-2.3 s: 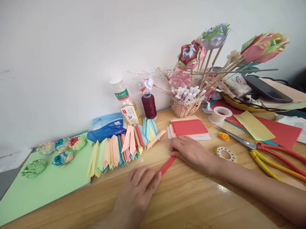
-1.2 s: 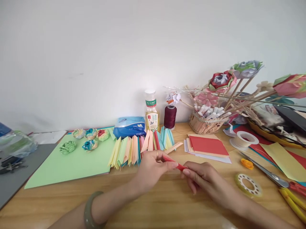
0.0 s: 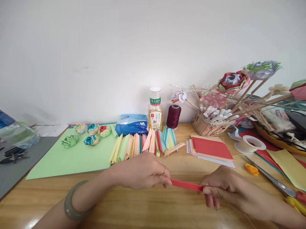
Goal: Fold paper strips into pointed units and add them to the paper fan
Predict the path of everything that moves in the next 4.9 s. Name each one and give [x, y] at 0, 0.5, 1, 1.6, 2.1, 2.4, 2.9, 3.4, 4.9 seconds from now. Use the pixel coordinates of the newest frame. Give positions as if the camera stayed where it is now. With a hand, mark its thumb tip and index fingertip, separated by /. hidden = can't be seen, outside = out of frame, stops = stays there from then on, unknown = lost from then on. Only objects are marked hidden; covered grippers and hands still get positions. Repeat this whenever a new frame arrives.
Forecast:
narrow folded red paper strip: [187, 186] [162, 139] [162, 139] [164, 141] stops
red rectangular paper sheet: [212, 148] [212, 148] [211, 148] [207, 149] [191, 201] [194, 198] [192, 198] [194, 197] [190, 195]
left hand: [169, 178]/[169, 192] [155, 141]/[145, 155] [159, 135]/[147, 153] [185, 173]/[179, 168] [179, 206]/[179, 214] [173, 195]/[175, 202] [172, 192]/[176, 192] [169, 188]/[175, 194] [175, 201]/[189, 193]
right hand: [201, 189]/[207, 210] [231, 148]/[232, 164] [212, 153]/[208, 147] [214, 162]/[205, 159] [211, 211]/[202, 212] [209, 200]/[204, 199] [207, 193]/[211, 193] [210, 192]/[218, 206] outside/[188, 198]

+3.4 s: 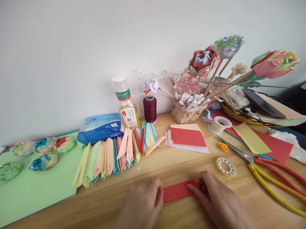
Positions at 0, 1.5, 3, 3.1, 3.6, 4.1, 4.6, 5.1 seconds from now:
red rectangular paper sheet: [179, 191] [175, 191] [176, 196] [176, 196] [177, 194] [166, 181] [171, 176] [168, 174]
left hand: [154, 190]/[160, 194] [161, 203]/[173, 190] [152, 220]/[166, 209] [151, 216]/[164, 210] [166, 198]/[169, 186] [166, 191]/[168, 189] [164, 196]/[162, 198] [162, 202]/[160, 206]
right hand: [192, 182]/[201, 193] outside/[173, 195] [214, 223]/[195, 194] [215, 218]/[196, 194] [193, 189]/[189, 189] [186, 208]/[170, 203] [177, 191]/[180, 197] [174, 185]/[174, 192]

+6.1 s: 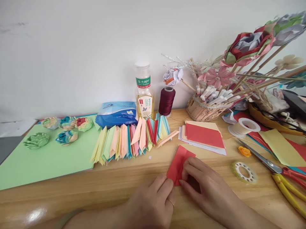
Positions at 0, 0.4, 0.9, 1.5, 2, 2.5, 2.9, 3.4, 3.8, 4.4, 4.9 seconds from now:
red rectangular paper sheet: [180, 166] [180, 165] [180, 166] [183, 172] [195, 194] [194, 195] [194, 198] [195, 200] [195, 200] [192, 179] [187, 169]
left hand: [170, 191]/[174, 192] [174, 191]/[177, 185] [174, 188]/[176, 189] [170, 176]/[171, 168] [173, 180]/[178, 175] [173, 181]/[177, 175] [172, 181]/[176, 176] [174, 181]/[179, 174] [174, 180]/[180, 174] [174, 174]/[180, 168] [179, 189]/[180, 185]
right hand: [184, 176]/[186, 184] [183, 177]/[187, 186] [185, 176]/[187, 186] [188, 194]/[175, 185] [188, 166]/[185, 168] [190, 173]/[182, 171] [194, 180]/[183, 177] [194, 181]/[181, 178] [197, 182]/[185, 179] [200, 188]/[204, 199] [192, 184]/[190, 187]

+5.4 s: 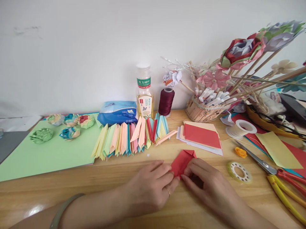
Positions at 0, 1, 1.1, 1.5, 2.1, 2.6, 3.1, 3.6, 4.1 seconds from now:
red rectangular paper sheet: [182, 164] [182, 165] [184, 166] [186, 182] [188, 183] [187, 187] [185, 188] [185, 187] [178, 163]
left hand: [174, 185]/[179, 179] [172, 182]/[176, 177] [171, 178]/[171, 173] [171, 175]/[172, 174] [172, 172]/[174, 170] [175, 171]/[178, 167] [174, 173]/[177, 168] [175, 172]/[177, 168] [170, 171]/[167, 173]
right hand: [185, 173]/[189, 182] [193, 176]/[184, 180] [193, 185]/[178, 180] [189, 176]/[181, 174] [186, 162]/[180, 162] [191, 177]/[180, 171] [192, 178]/[180, 169] [188, 174]/[178, 172] [208, 188]/[198, 182]

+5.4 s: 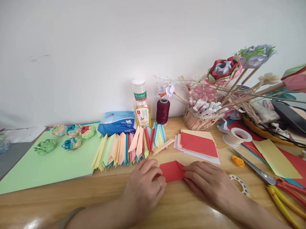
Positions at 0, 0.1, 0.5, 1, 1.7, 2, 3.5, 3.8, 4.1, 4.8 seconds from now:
red rectangular paper sheet: [171, 172] [170, 171] [170, 169] [171, 169] [171, 168] [172, 169] [175, 184] [177, 187] [179, 185] [176, 186]
left hand: [164, 177]/[166, 183] [164, 177]/[166, 183] [161, 172]/[163, 180] [160, 175]/[162, 177] [166, 179]/[175, 175] [172, 176]/[177, 174] [175, 181]/[175, 169] [173, 178]/[174, 180] [171, 185]/[170, 188] [171, 189]/[166, 188]
right hand: [188, 177]/[184, 179] [187, 175]/[185, 178] [184, 169]/[184, 176] [183, 168]/[184, 174] [184, 167]/[183, 172] [190, 181]/[178, 176] unknown

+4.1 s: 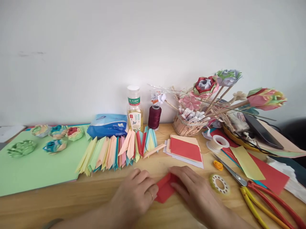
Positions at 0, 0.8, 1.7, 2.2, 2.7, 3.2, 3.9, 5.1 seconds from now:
red rectangular paper sheet: [165, 188] [163, 188] [160, 178] stops
left hand: [158, 187]/[157, 191] [157, 192]/[153, 191] [154, 182]/[154, 186] [151, 180]/[151, 186] [150, 177]/[157, 176] [149, 192]/[158, 180] [149, 192]/[157, 180] [149, 192]/[157, 178]
right hand: [176, 181]/[168, 172] [176, 187]/[171, 187] [174, 181]/[171, 184] [171, 176]/[172, 184] [171, 174]/[172, 182] stops

